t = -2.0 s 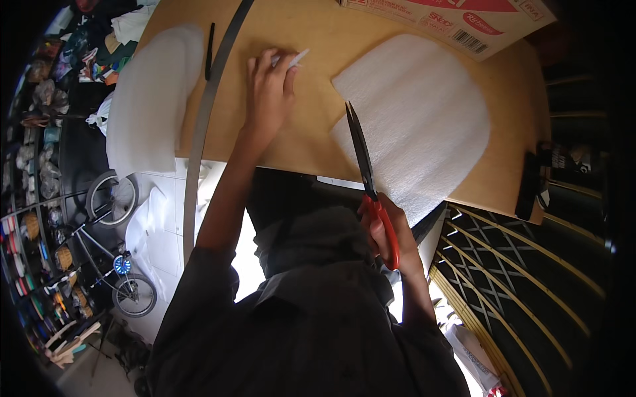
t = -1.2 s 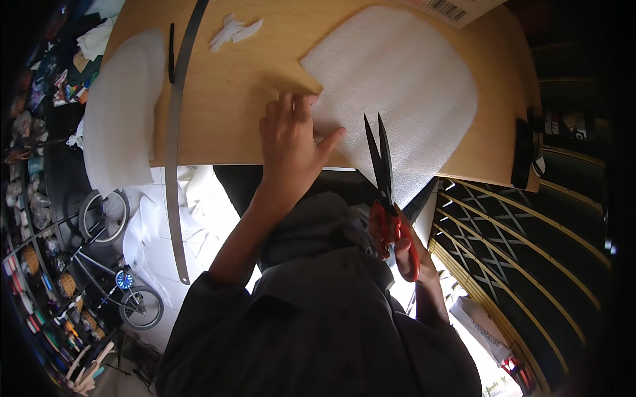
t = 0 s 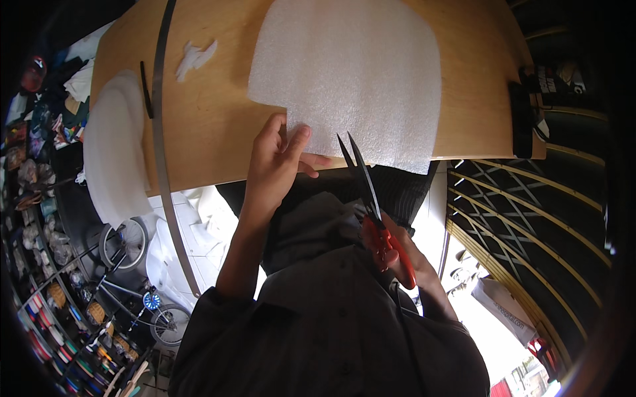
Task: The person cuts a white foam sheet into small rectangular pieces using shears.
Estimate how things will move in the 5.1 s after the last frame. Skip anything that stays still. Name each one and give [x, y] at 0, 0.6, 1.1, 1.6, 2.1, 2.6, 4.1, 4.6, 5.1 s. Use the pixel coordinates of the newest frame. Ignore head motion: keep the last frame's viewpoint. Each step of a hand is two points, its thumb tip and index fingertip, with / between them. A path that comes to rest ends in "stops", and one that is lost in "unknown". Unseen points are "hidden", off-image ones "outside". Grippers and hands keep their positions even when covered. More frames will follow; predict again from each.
red-handled shears: [376, 214] [367, 212] [364, 209] [364, 202] [365, 200] [364, 198] [389, 213] [399, 205] [411, 204]
large white foam sheet: [350, 77] [366, 87] [357, 84] [351, 81] [356, 84] [358, 84] [372, 103] [385, 106] [398, 110]
left hand: [306, 121]/[303, 128] [327, 138]/[321, 146] [333, 142]/[317, 155] [328, 139]/[332, 148] [340, 144]/[324, 162] [338, 145]/[324, 163] [290, 138]/[300, 141] [292, 130]/[304, 140] [315, 138]/[315, 134]
right hand: [391, 256]/[368, 238] [380, 244]/[354, 237] [362, 240]/[354, 232] [367, 241]/[353, 220] [352, 229]/[358, 223] [348, 227]/[360, 224] [413, 247]/[386, 236] [432, 241]/[399, 230] [449, 236]/[413, 230]

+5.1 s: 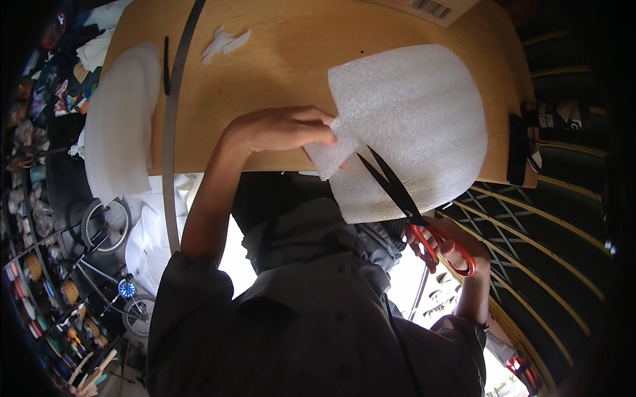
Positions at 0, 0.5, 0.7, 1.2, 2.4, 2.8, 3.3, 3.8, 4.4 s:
red-handled shears: [412, 213] [393, 194] [391, 191] [390, 183] [432, 132] [333, 187] [323, 185] [323, 182] [316, 144]
large white foam sheet: [409, 127] [417, 126] [417, 126] [414, 123] [418, 112] [411, 117] stops
small square foam piece: hidden hidden hidden [343, 147] [274, 100] [236, 105] [256, 126] [267, 129] [264, 131]
left hand: [332, 141]/[327, 139] [347, 148]/[335, 154] [349, 147]/[335, 154] [349, 142]/[328, 152] [270, 108]/[278, 116] [237, 116]/[246, 121] [255, 135]/[261, 139] [267, 140]/[264, 149] [262, 139]/[268, 151]
right hand: [449, 243]/[410, 239] [414, 240]/[396, 216] [403, 230]/[391, 216] [403, 217]/[394, 212] [397, 185]/[407, 163] [326, 238]/[335, 204] [319, 233]/[322, 200] [319, 216]/[325, 205] [316, 178]/[326, 180]

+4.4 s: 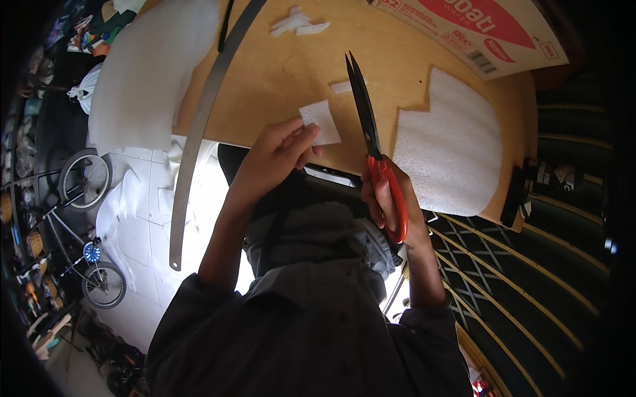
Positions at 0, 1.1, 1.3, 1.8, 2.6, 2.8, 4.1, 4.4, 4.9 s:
red-handled shears: [374, 151] [352, 193] [352, 191] [351, 187] [353, 150] [356, 153] [339, 182] [345, 182] [355, 179]
small square foam piece: [320, 123] [322, 122] [324, 124] [322, 129] [312, 129] [294, 113] [313, 110] [317, 112] [325, 118]
left hand: [318, 130]/[316, 144] [325, 128]/[320, 141] [325, 131]/[318, 143] [326, 137]/[316, 148] [321, 139]/[321, 147] [307, 121]/[304, 133] [319, 113]/[312, 130] [325, 116]/[316, 132] [332, 125]/[328, 137]
right hand: [375, 182]/[367, 186] [343, 233]/[353, 213] [343, 233]/[354, 213] [343, 227]/[351, 208] [364, 184]/[349, 176] [381, 182]/[350, 185] [329, 224]/[337, 197] [335, 216]/[343, 203] [363, 201]/[352, 210]

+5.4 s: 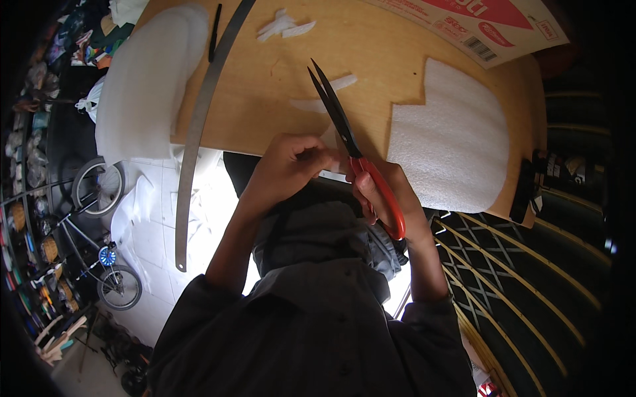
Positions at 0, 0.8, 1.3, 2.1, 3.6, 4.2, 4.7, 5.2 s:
red-handled shears: [354, 151] [364, 154] [402, 182] [423, 214] [405, 235] [409, 231] [404, 231] [401, 232]
large white foam sheet: [449, 143] [449, 143] [449, 143] [453, 139] [400, 116] [402, 117] [399, 117] [406, 116]
small square foam piece: [304, 108] [290, 94] hidden hidden hidden hidden hidden hidden
narrow white foam strip: [341, 82] [341, 82] [330, 69] [311, 36] stops
narrow white foam strip: [309, 105] [309, 105] [292, 74] [271, 51] stops
left hand: [333, 154]/[329, 164] [286, 105]/[278, 99] [326, 105]/[333, 71] [409, 133]/[400, 105] [396, 171]/[383, 167] [398, 176]/[392, 181] [402, 186]/[396, 185] [398, 179]/[389, 182]
right hand: [361, 170]/[354, 186] [365, 180]/[360, 189] [420, 214]/[383, 209] [441, 248]/[399, 236] [404, 264]/[386, 248] [404, 259]/[389, 247] [399, 260]/[389, 253] [394, 266]/[388, 254]

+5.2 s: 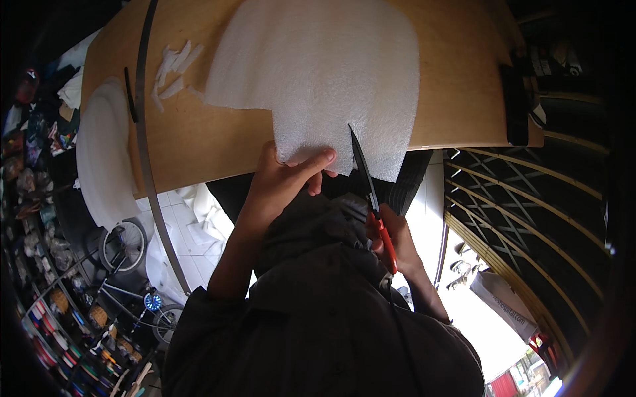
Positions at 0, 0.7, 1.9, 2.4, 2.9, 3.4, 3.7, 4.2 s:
red-handled shears: [374, 201] [387, 222] [387, 199] [387, 197] [370, 182] [357, 178] [368, 167] [364, 180]
large white foam sheet: [323, 77] [347, 85] [354, 79] [361, 79] [352, 76] [352, 76] [366, 66] [376, 79]
left hand: [332, 151]/[329, 157] [282, 156]/[291, 152] [296, 139]/[309, 143] [296, 142]/[311, 149] [297, 141]/[290, 131] [298, 153]/[294, 135] [312, 121]/[307, 126] [317, 127]/[306, 154]
right hand: [369, 245]/[372, 228] [401, 234]/[380, 241] [409, 219]/[389, 229] [424, 238]/[391, 227] [410, 228]/[373, 213] [371, 219]/[366, 203] [362, 205]/[372, 198] [366, 214]/[372, 207]

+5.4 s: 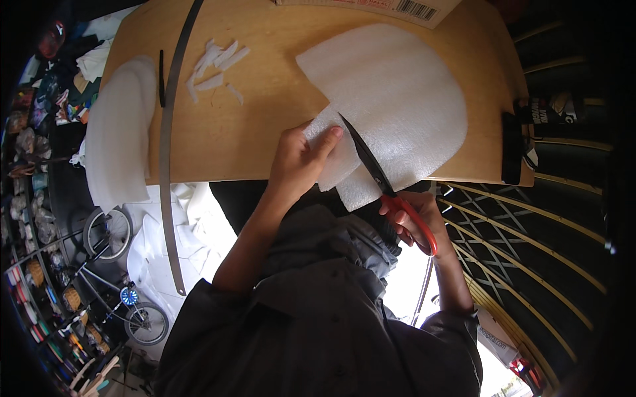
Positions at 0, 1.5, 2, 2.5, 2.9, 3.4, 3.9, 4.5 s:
red-handled shears: [388, 189] [382, 177] [379, 181] [352, 200] [330, 197] [323, 197] [321, 187] [317, 184]
large white foam sheet: [393, 105] [383, 98] [385, 89] stops
rectangular foam piece: [333, 149] [336, 171] [284, 145] [262, 137] [252, 140] [253, 141] [271, 161] [252, 170]
left hand: [339, 126]/[337, 133] [357, 166]/[339, 167] [276, 138]/[279, 132] [249, 132]/[256, 126] [259, 143]/[265, 144] [262, 149]/[264, 158] [279, 167]/[277, 179] [249, 140]/[252, 155]
right hand: [391, 218]/[385, 216] [389, 201]/[383, 200] [394, 222]/[373, 200] [344, 262]/[352, 206] [322, 251]/[327, 209] [330, 225]/[325, 216] [312, 225]/[329, 204] [309, 223]/[327, 203]

